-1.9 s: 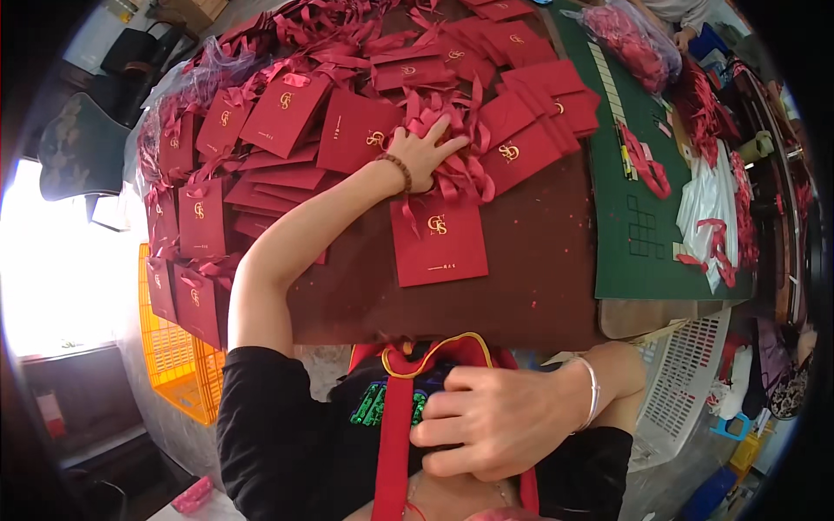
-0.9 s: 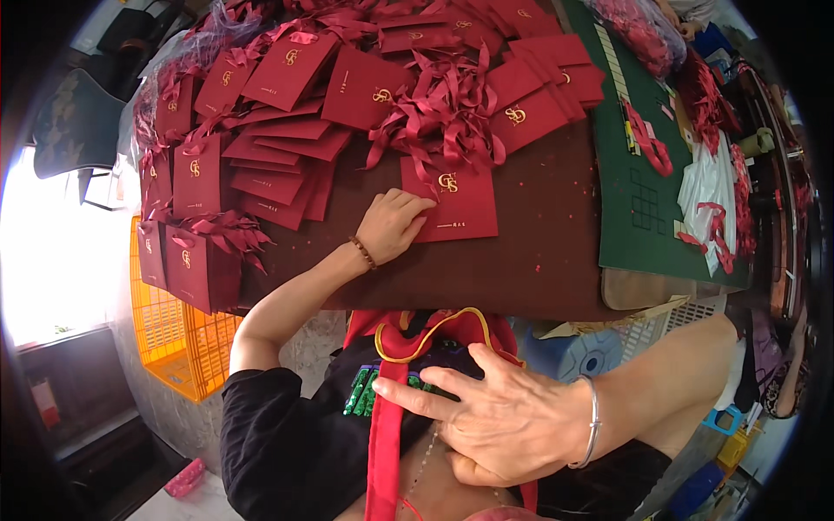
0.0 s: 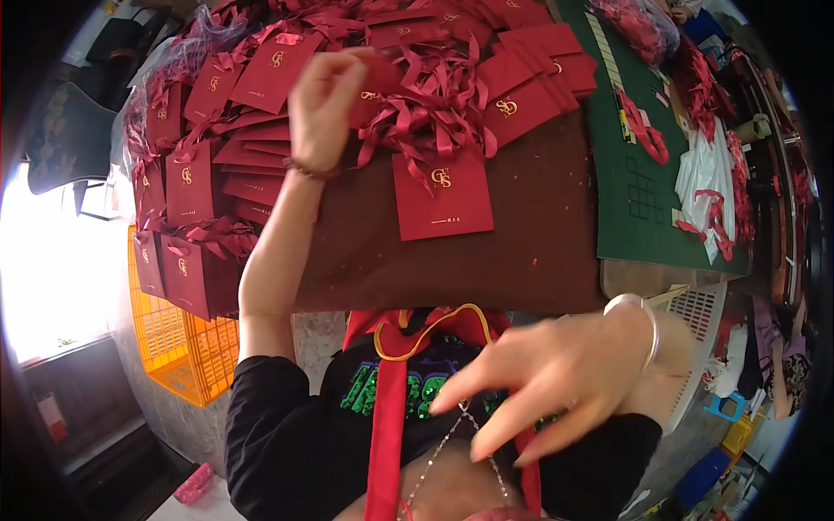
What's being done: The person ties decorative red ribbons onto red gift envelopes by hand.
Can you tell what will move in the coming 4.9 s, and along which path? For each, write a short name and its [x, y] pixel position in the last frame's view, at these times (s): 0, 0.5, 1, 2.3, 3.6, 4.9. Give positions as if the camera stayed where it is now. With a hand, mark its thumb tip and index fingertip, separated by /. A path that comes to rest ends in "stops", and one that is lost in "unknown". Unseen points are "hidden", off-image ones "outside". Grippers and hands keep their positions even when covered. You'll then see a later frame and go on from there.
red gift envelope with gold logo: [443, 193] [442, 191] [454, 239] [451, 272] [444, 279] [447, 270]
red satin ribbon: [369, 68] [383, 213] [395, 200] [363, 229] [406, 261] [404, 262]
left hand: [364, 67]/[366, 63] [356, 173]/[355, 161] [415, 147]/[423, 132] [429, 231]/[433, 221] [433, 219]/[433, 220] [360, 247]/[360, 230]
right hand: [513, 432]/[503, 413] [458, 226]/[457, 197] [471, 289]/[470, 266] [465, 235]/[455, 228] [453, 248]/[456, 232] [470, 251]/[475, 228]

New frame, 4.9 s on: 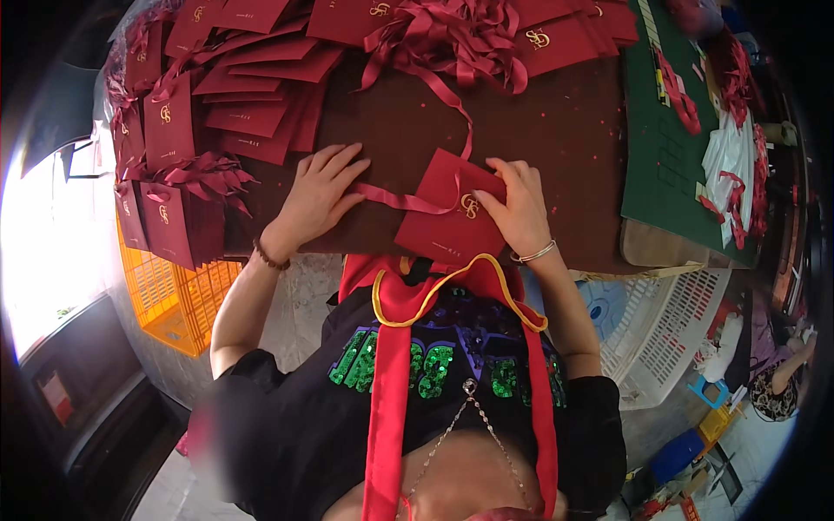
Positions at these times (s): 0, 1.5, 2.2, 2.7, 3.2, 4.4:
red gift envelope with gold logo: [455, 211] [459, 223] [428, 222] [441, 222] [447, 228] [432, 217]
red satin ribbon: [407, 202] [479, 160] [439, 153] [436, 157] [437, 156] [372, 213]
left hand: [357, 186]/[357, 167] [480, 190]/[482, 185] [435, 177]/[431, 172] [443, 196]/[441, 194] [453, 194]/[443, 198] [449, 198]/[444, 204]
right hand: [481, 191]/[487, 166] [495, 208]/[507, 188] [467, 190]/[474, 172] [473, 195]/[479, 182] [476, 194]/[475, 184] [473, 196]/[471, 188]

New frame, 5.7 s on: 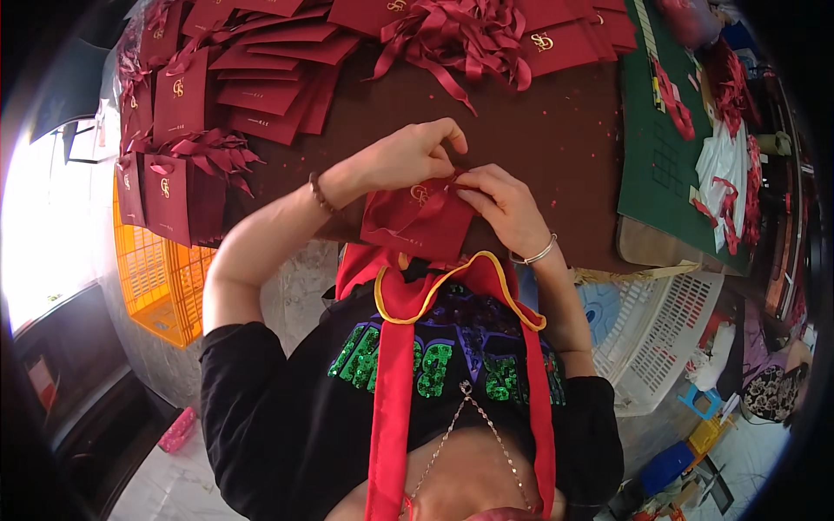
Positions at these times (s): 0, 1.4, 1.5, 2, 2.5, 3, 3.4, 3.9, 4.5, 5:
red gift envelope with gold logo: [417, 211] [408, 211] [404, 209] [416, 200] [486, 189] [481, 191] [475, 208] [473, 214] stops
red satin ribbon: [397, 231] [443, 165] [442, 151] [525, 131] [500, 112] [504, 113] [512, 131] [506, 134] stops
red satin ribbon: hidden hidden hidden [451, 84] [451, 84] [421, 76] [416, 88] [439, 109] [451, 111] [445, 113]
left hand: [449, 171]/[455, 150] [469, 136]/[451, 136] [464, 114]/[449, 116] [460, 143]/[470, 135] [443, 141]/[450, 124] [417, 123]/[418, 118] [405, 145]/[408, 139] [459, 181]/[462, 172] [473, 181]/[474, 175] [465, 179]/[466, 175]
right hand: [467, 195]/[462, 181] [443, 198]/[445, 176] [443, 202]/[445, 180] [478, 198]/[487, 164] [542, 172]/[544, 162] [496, 160]/[506, 143] [486, 179]/[500, 163] [494, 183]/[489, 169] [490, 187]/[485, 171] [488, 188]/[483, 171]

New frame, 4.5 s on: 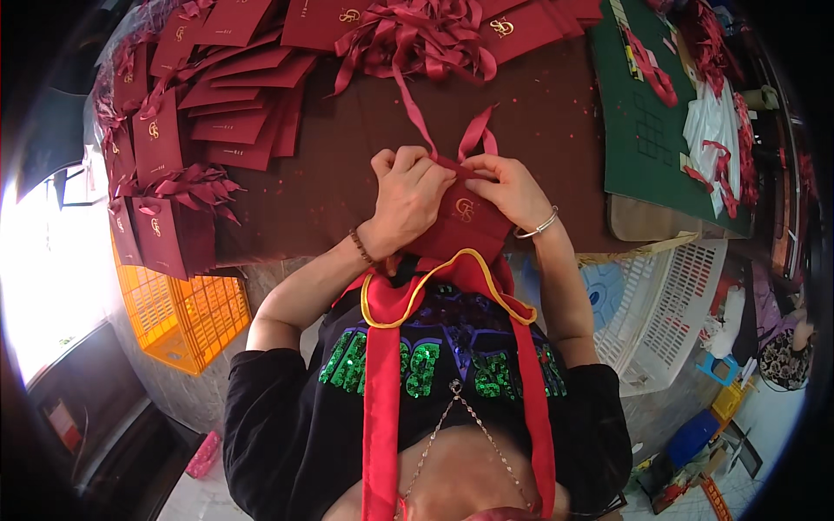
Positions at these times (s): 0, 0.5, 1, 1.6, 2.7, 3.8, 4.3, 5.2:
red gift envelope with gold logo: [459, 218] [456, 220] [453, 225] [430, 219] [454, 212] [444, 219] [447, 223] [446, 225]
red satin ribbon: [477, 130] [474, 132] [477, 132] [455, 129] [493, 138] [477, 133] [480, 141] [470, 140]
red satin ribbon: [414, 115] [408, 117] [396, 100] [406, 106] [431, 164] [399, 171] [398, 184] [396, 207]
left hand: [449, 181]/[449, 175] [441, 180]/[441, 176] [445, 185]/[441, 180] [425, 183]/[414, 184] [390, 165]/[395, 146] [465, 172]/[470, 168] [456, 190]/[467, 180] [465, 201]/[455, 200]
right hand: [469, 184]/[462, 168] [467, 185]/[461, 169] [460, 189]/[456, 169] [436, 200]/[443, 186] [485, 192]/[497, 174] [479, 213]/[488, 189] [492, 209]/[495, 202] [487, 209]/[491, 197]

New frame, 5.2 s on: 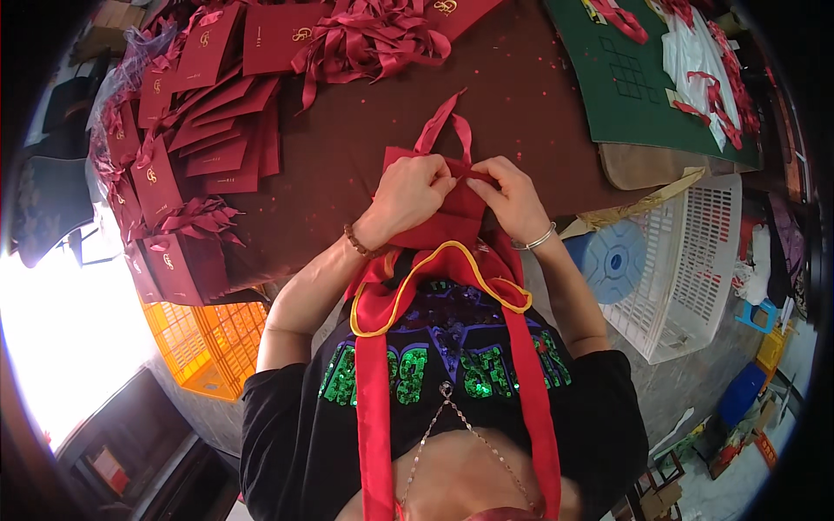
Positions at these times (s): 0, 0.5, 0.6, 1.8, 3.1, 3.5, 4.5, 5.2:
red gift envelope with gold logo: [437, 208] [434, 207] [435, 207] [422, 212] [403, 209] [429, 164] [199, 36] hidden
red satin ribbon: [442, 120] [439, 123] [439, 122] [445, 123] [391, 136] [461, 76] hidden hidden
red satin ribbon: [380, 198] [372, 194] [372, 194] [448, 204] [420, 134] [465, 131] hidden hidden
stack of red gift envelopes: [281, 36] [281, 36] [281, 36] [281, 36] [281, 36] [281, 36] [281, 36] [246, 30]
left hand: [450, 181]/[441, 182] [459, 186]/[449, 184] [461, 188]/[449, 186] [449, 167]/[441, 168] [426, 77]/[414, 88] [382, 144]/[403, 133] [201, 62]/[199, 44] [212, 52]/[187, 42]
right hand: [473, 184]/[476, 171] [475, 189]/[475, 177] [476, 191]/[475, 178] [464, 189]/[463, 177] [443, 209]/[442, 186] [474, 150]/[487, 130] [460, 154]/[460, 135] [454, 163]/[450, 151]

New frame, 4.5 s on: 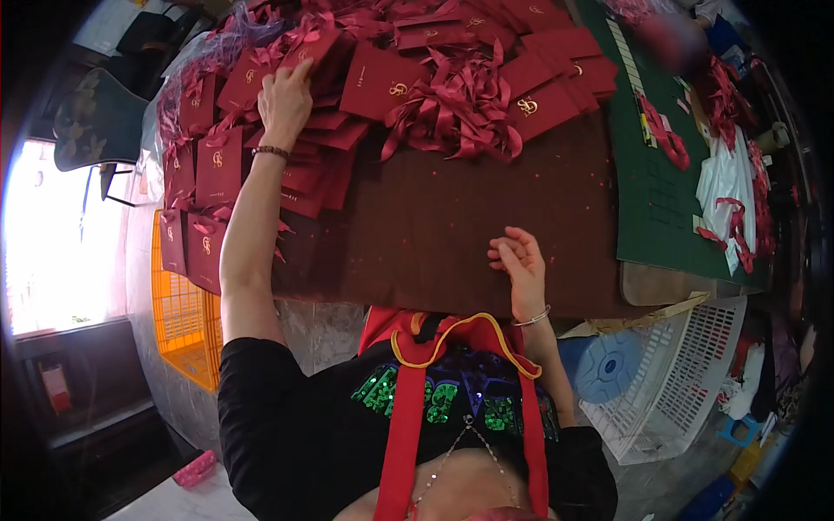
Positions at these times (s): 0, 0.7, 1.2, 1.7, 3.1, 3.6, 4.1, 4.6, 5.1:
stack of red gift envelopes: [380, 85] [358, 68] [457, 201] [283, 70] [294, 77] stops
red gift envelope with gold logo: [540, 111] [540, 111] [540, 111] [540, 111] [554, 124] [553, 186] [498, 254] [491, 256] [482, 272]
red satin ribbon: hidden hidden hidden hidden [487, 177] [458, 162] [474, 173] [398, 177] [368, 231]
red satin ribbon: hidden hidden hidden [510, 153] [520, 181] [510, 179] [501, 177] stops
left hand: [304, 76]/[307, 57] [322, 75]/[302, 53] [427, 197]/[426, 164] [264, 82]/[230, 90] [514, 256]/[535, 252] [442, 120]/[451, 120] [464, 194]/[474, 189] [304, 157]/[307, 146] [456, 241]/[460, 235]
right hand: [504, 245]/[508, 228] [497, 252]/[496, 240] [488, 222]/[504, 181] [518, 203]/[516, 184] [570, 121]/[581, 124] [599, 183]/[601, 175] [554, 240]/[525, 232] [492, 236]/[496, 212] [497, 250]/[499, 225]

